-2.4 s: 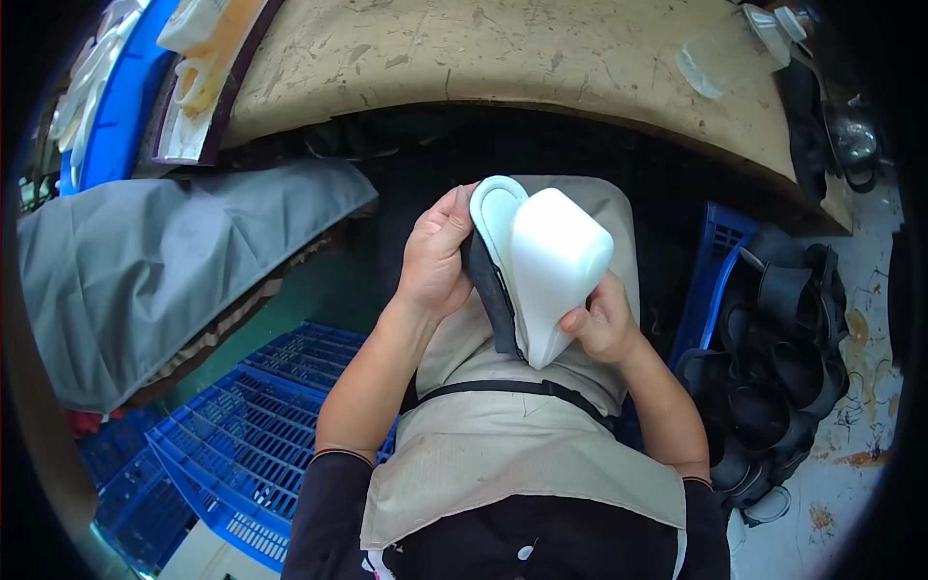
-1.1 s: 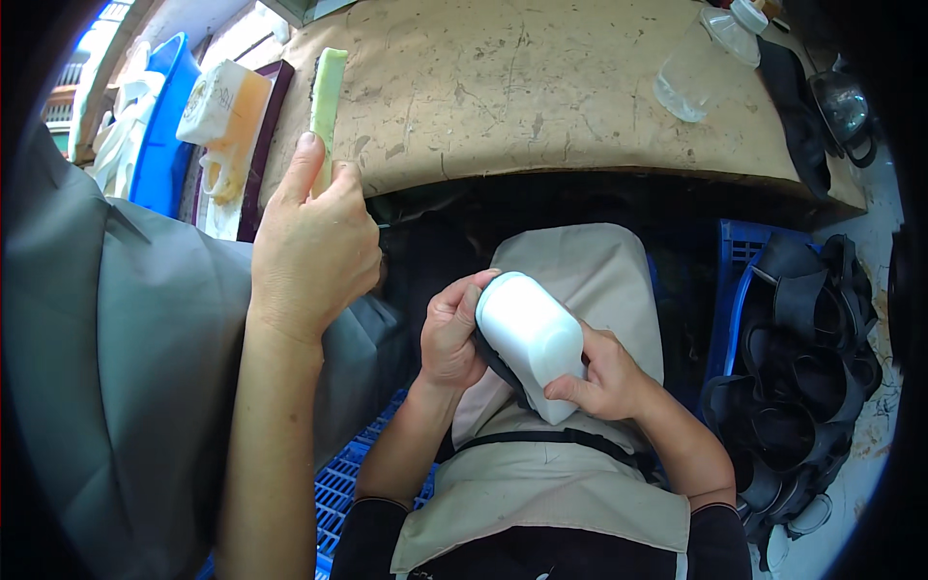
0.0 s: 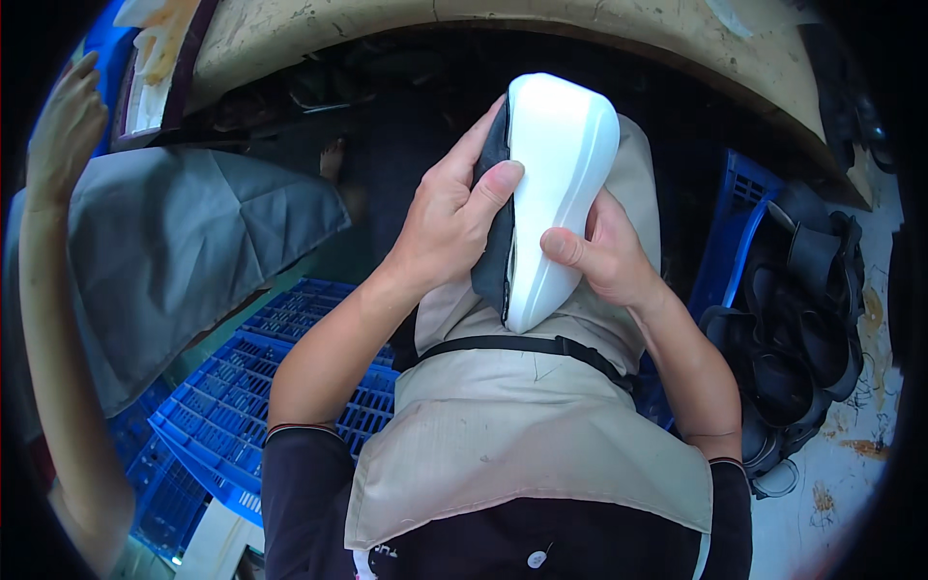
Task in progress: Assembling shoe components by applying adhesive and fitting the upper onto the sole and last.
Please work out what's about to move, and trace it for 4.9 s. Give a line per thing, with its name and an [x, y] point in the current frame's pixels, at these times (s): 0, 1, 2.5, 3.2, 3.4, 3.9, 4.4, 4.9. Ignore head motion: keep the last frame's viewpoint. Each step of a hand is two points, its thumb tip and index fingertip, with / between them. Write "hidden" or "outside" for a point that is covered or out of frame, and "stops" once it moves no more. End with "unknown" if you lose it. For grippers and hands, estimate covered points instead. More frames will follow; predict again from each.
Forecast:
white wedge sole: [554, 188] [565, 184] [444, 175] [449, 164] [449, 165] [393, 155] [466, 18] [446, 32]
black sandal upper with insole: [493, 217] [497, 189] [496, 203] [493, 207] [490, 216] [454, 183] [487, 144] [435, 193]
left hand: [516, 184]/[491, 115] [502, 263]/[467, 132] [450, 167]/[446, 165] [453, 176]/[442, 176] [456, 185]/[444, 184] [385, 162]/[417, 151] [496, 160]/[442, 52] [428, 185]/[379, 60]
right hand: [535, 249]/[530, 173] [529, 249]/[558, 154] [488, 191]/[483, 165] [467, 299]/[486, 220] [462, 293]/[476, 238] [452, 277]/[438, 215] [552, 152]/[544, 44] unknown

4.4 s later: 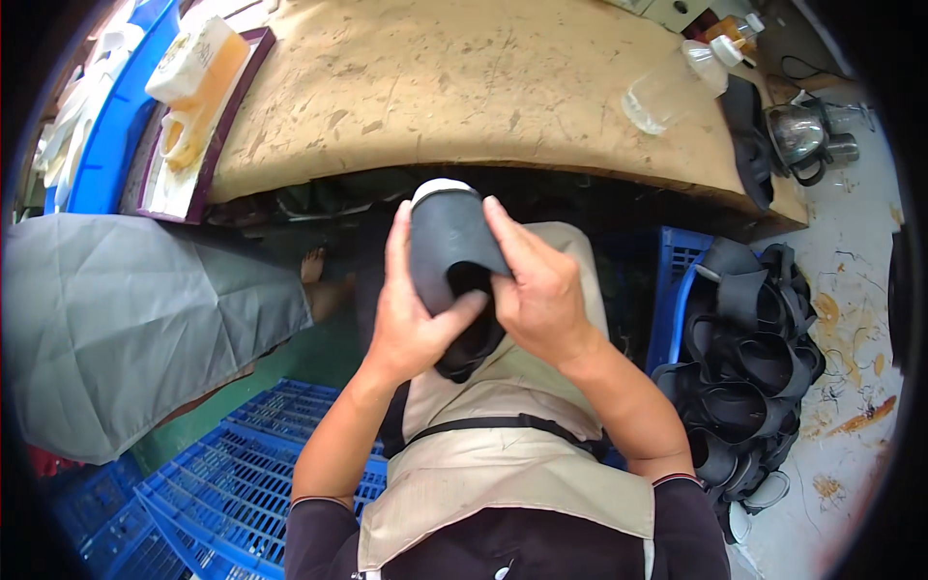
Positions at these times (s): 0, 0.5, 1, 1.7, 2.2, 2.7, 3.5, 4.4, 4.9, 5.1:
white wedge sole: [441, 188] [430, 204] [425, 264] [459, 219] [448, 230] [419, 233] [352, 225] [351, 259] [366, 270] [367, 278]
black sandal upper with insole: [457, 275] [427, 309] [392, 352] [434, 314] [419, 311] [392, 310] [344, 326] [361, 334] [374, 338] [375, 343]
clear glue bottle with needle nozzle: [671, 90] [671, 90] [666, 85] [663, 89] [663, 89] [663, 89] [583, 192] [566, 250] [547, 256] [547, 241]
left hand: [463, 285]/[426, 212] [422, 304]/[390, 222] [386, 333]/[376, 279] [185, 121]/[232, 113] [485, 275]/[463, 243] [403, 280]/[383, 243] [341, 318]/[322, 254] [353, 327]/[328, 256] [353, 333]/[342, 266] [359, 340]/[348, 275]
right hand: [498, 275]/[488, 208] [671, 73]/[732, 60] [656, 86]/[692, 43] [462, 378]/[451, 278] [463, 374]/[486, 355] [645, 126]/[714, 106] [581, 234]/[568, 129] [576, 281]/[524, 218] [556, 290]/[492, 228] [554, 284]/[489, 221]

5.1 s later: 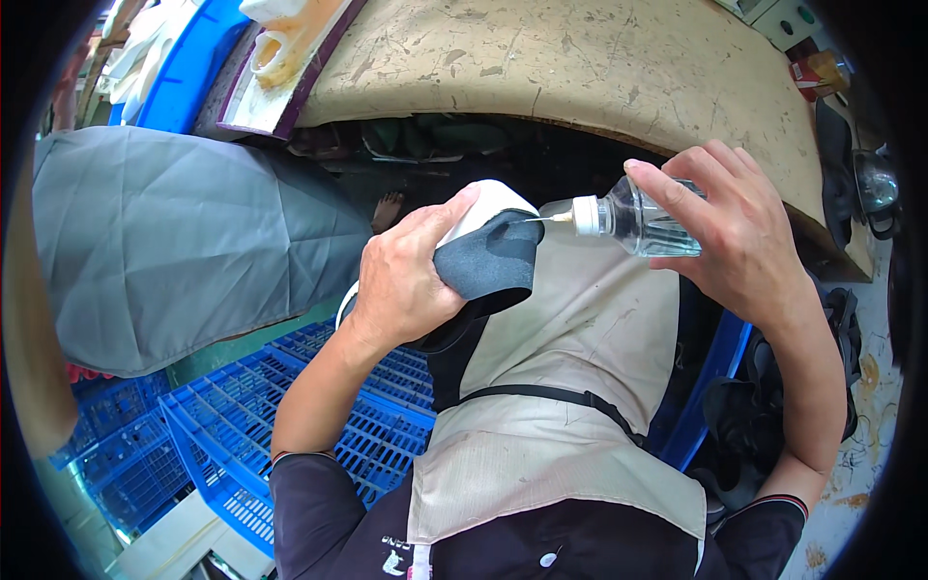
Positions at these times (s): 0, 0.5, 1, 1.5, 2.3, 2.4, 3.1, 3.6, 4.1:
white wedge sole: [490, 203] [492, 196] [536, 146] [573, 128] [542, 179] [551, 179] [596, 312] [622, 248] hidden
black sandal upper with insole: [483, 270] [481, 262] [500, 242] [567, 228] [542, 253] [547, 252] [593, 362] [616, 286] [593, 312]
clear glue bottle with needle nozzle: [655, 216] [662, 222] [741, 164] [764, 98] stops
left hand: [465, 264]/[472, 194] [470, 269]/[471, 191] [503, 247]/[493, 152] [569, 225]/[545, 149] [518, 244]/[536, 190] [524, 235]/[539, 186] [576, 350]/[571, 344] [605, 271]/[604, 262] [569, 269]/[578, 277]
right hand: [670, 250]/[637, 169] [681, 251]/[650, 175] [756, 200]/[767, 111] [778, 148]/[828, 126] [579, 238]/[564, 190] [577, 229]/[577, 190] [618, 343]/[617, 324] [632, 290]/[625, 282] [616, 285]/[609, 287]

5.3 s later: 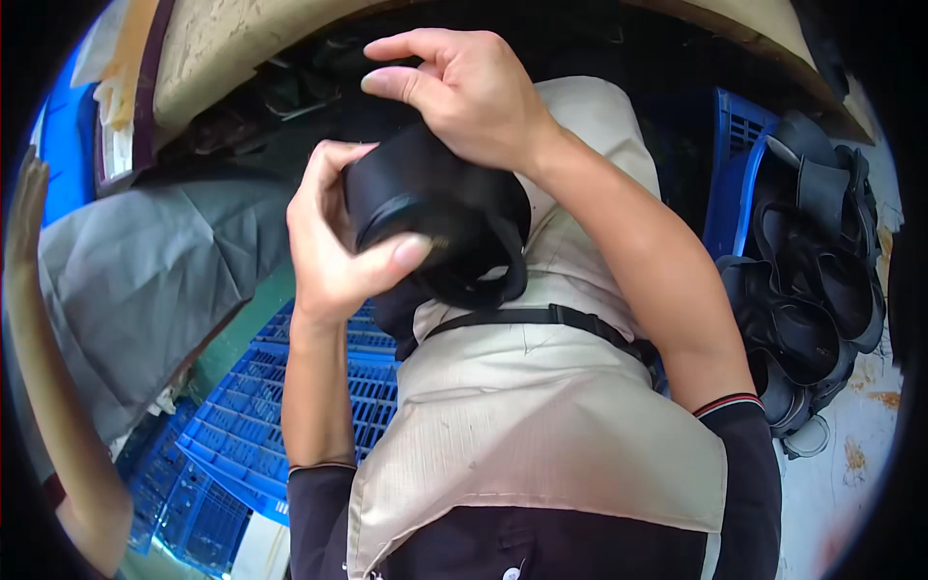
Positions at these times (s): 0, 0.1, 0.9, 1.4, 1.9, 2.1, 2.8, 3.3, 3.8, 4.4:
white wedge sole: hidden hidden hidden hidden hidden [298, 81] [306, 117] hidden hidden hidden
black sandal upper with insole: [439, 220] [429, 216] [408, 287] [387, 251] [263, 81] [359, 190] [366, 246] [372, 231] [412, 233] [426, 232]
left hand: [421, 246]/[376, 144] [408, 222]/[372, 137] [342, 175]/[364, 224] [368, 243]/[321, 176] [230, 271]/[234, 254] [359, 294]/[330, 243] [305, 154]/[294, 127] [286, 132]/[309, 121] [322, 129]/[377, 135] [295, 159]/[370, 148]
right hand: [374, 86]/[373, 72] [357, 89]/[359, 79] [436, 323]/[394, 222] [408, 297]/[359, 142] [414, 95]/[416, 0] [341, 122]/[322, 52] [341, 129]/[323, 101] [338, 105]/[353, 128] [345, 103]/[419, 135] [379, 114]/[435, 156]

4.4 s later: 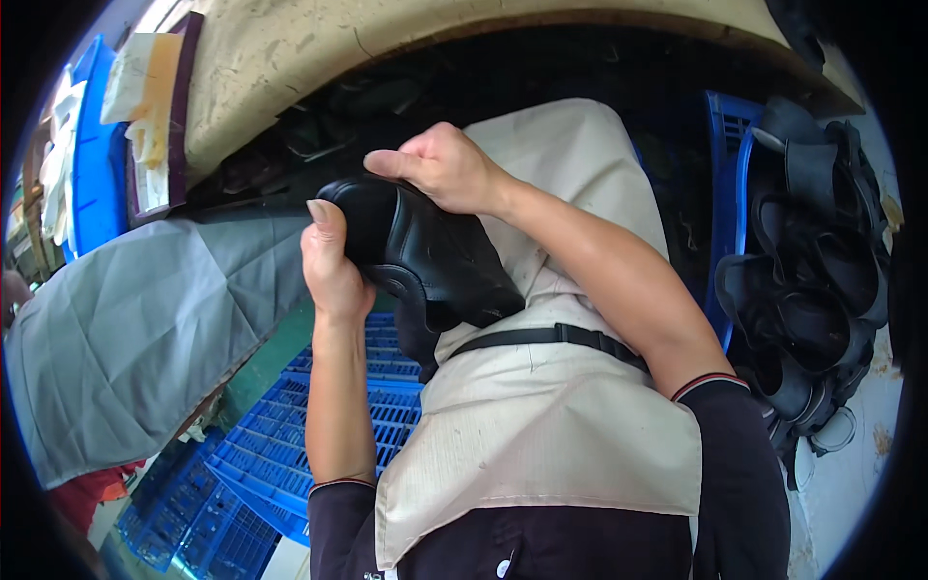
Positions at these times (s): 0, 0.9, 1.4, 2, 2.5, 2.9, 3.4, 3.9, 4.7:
black sandal upper with insole: [423, 261] [363, 275] [388, 290] [373, 314] [353, 309] [342, 307] [394, 287] [399, 236] [468, 229]
left hand: [311, 207]/[372, 194] [242, 217]/[324, 193] [271, 247]/[344, 221] [255, 293]/[330, 267] [239, 302]/[313, 269] [231, 309]/[299, 270] [268, 248]/[347, 242] [268, 192]/[386, 165] [441, 145]/[439, 169]
right hand: [376, 166]/[428, 197] [416, 281]/[459, 283] [454, 320]/[483, 291] [443, 315]/[457, 287] [339, 251]/[381, 276] [330, 243]/[372, 269] [467, 290]/[467, 286] [392, 174]/[372, 121] [463, 191]/[453, 179]

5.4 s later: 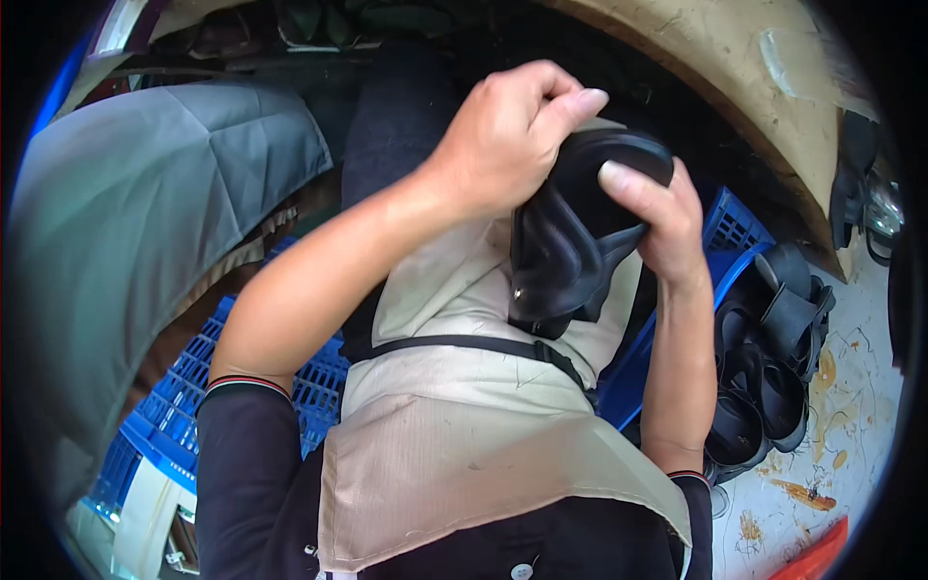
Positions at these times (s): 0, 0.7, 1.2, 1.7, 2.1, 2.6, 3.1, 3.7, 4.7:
black sandal upper with insole: [577, 229] [601, 239] [598, 248] [619, 257] [609, 246] [636, 251] [668, 263] [591, 223] [541, 143]
left hand: [590, 104]/[580, 121] [597, 121]/[607, 153] [592, 148]/[598, 182] [579, 193]/[546, 232] [562, 188]/[523, 216] [598, 206]/[585, 224] [731, 114]/[712, 124] [717, 85]/[664, 103] [406, 46]/[464, 70]
right hand: [609, 174]/[587, 162] [660, 187]/[625, 161] [681, 209]/[642, 179] [703, 220]/[661, 187] [703, 205]/[657, 180] [712, 227]/[656, 187] [699, 240]/[666, 191] [610, 165]/[597, 168] [514, 194]/[525, 155]

